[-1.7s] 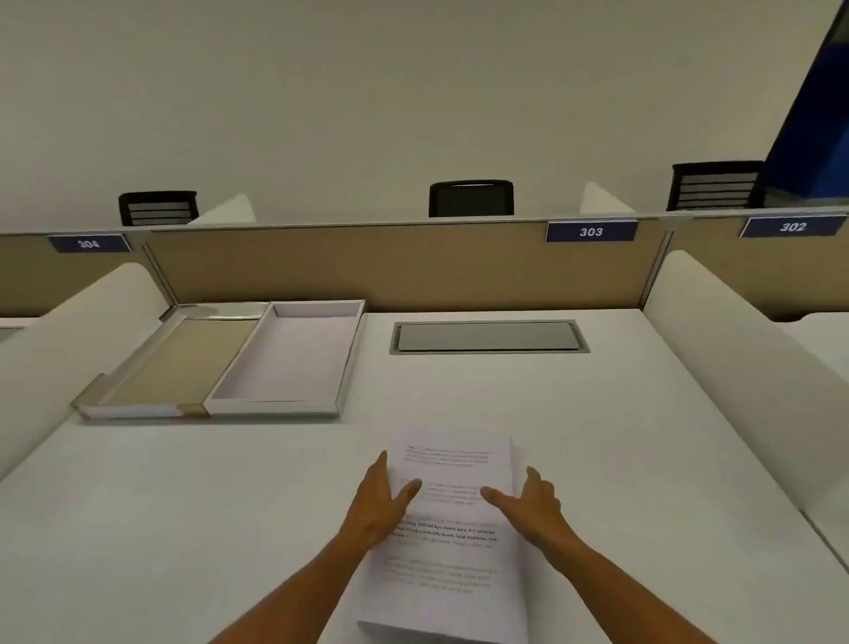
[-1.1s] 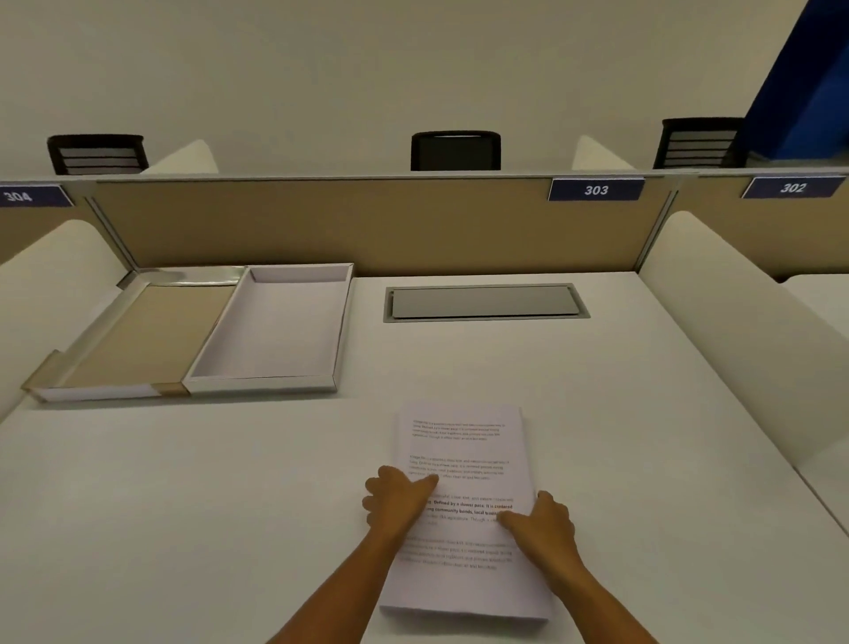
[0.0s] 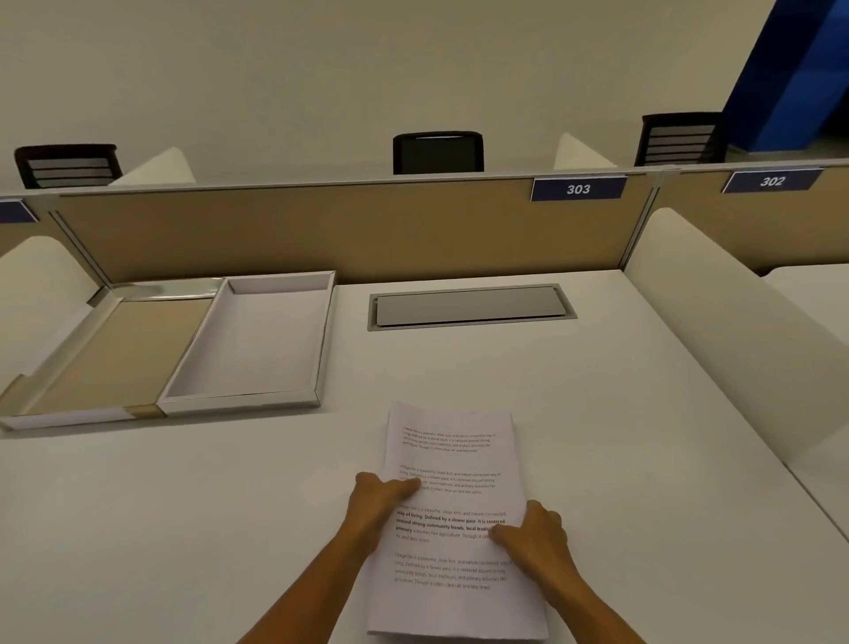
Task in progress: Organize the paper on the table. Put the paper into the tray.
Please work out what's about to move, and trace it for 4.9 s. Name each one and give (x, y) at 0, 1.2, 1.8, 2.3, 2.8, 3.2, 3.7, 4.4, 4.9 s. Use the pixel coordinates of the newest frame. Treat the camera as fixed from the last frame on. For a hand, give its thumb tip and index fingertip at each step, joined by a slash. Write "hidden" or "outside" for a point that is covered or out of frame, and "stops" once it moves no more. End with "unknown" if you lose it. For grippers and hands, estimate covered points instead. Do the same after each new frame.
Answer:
stack of printed paper: (454, 513) (459, 451) (441, 459) (446, 450) (448, 441) (445, 450) (419, 427) (274, 364) (252, 329)
left hand: (422, 486)/(401, 487) (418, 444)/(411, 420) (386, 468)/(380, 431) (407, 463)/(389, 429) (410, 447)/(396, 423) (407, 457)/(387, 428) (395, 429)/(374, 412) (225, 348)/(230, 356) (214, 312)/(219, 320)
right hand: (491, 529)/(513, 515) (500, 444)/(502, 425) (474, 466)/(488, 414) (478, 454)/(491, 419) (476, 445)/(483, 421) (470, 455)/(482, 420) (444, 429)/(450, 421) (294, 348)/(305, 351) (286, 302)/(280, 311)

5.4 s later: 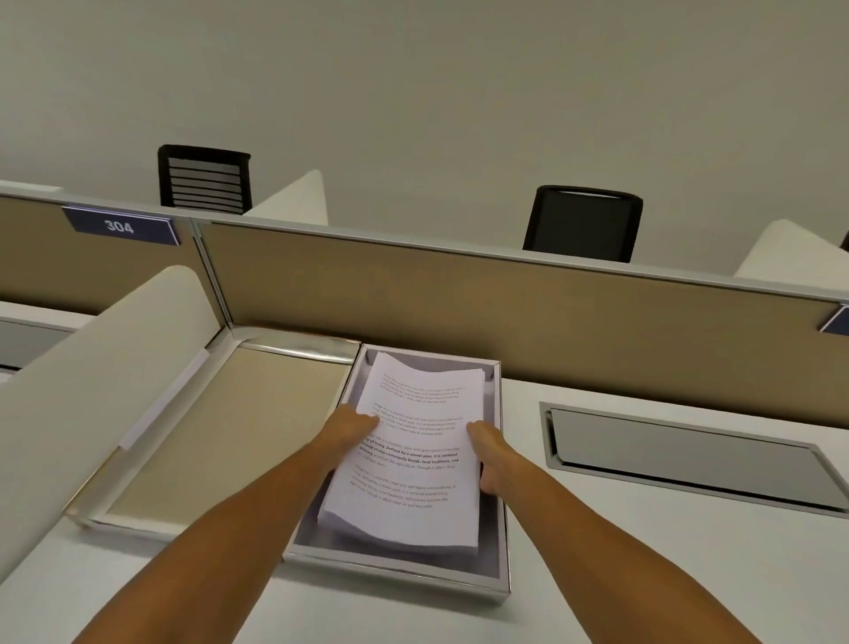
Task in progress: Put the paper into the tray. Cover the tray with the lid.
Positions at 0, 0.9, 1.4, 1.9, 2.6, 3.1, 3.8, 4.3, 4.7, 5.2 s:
gold and white box lid: (228, 433) (228, 433) (228, 433) (228, 433) (229, 427) (316, 361) (409, 439) (415, 451) (413, 460) (415, 460)
left hand: (379, 420)/(372, 422) (367, 434)/(367, 441) (360, 421)/(346, 409) (206, 504)/(151, 497) (179, 498)/(165, 486) (281, 490)/(228, 437) (347, 502)/(328, 470) (305, 494)/(313, 509) (304, 498)/(312, 515) (299, 502)/(310, 530)
right hand: (464, 428)/(450, 432) (460, 452)/(468, 444) (453, 440)/(456, 436) (393, 450)/(414, 411) (413, 424)/(433, 401) (400, 403)/(398, 404) (463, 468)/(479, 461) (493, 489)/(509, 472) (502, 505)/(500, 495) (497, 502)/(495, 503)

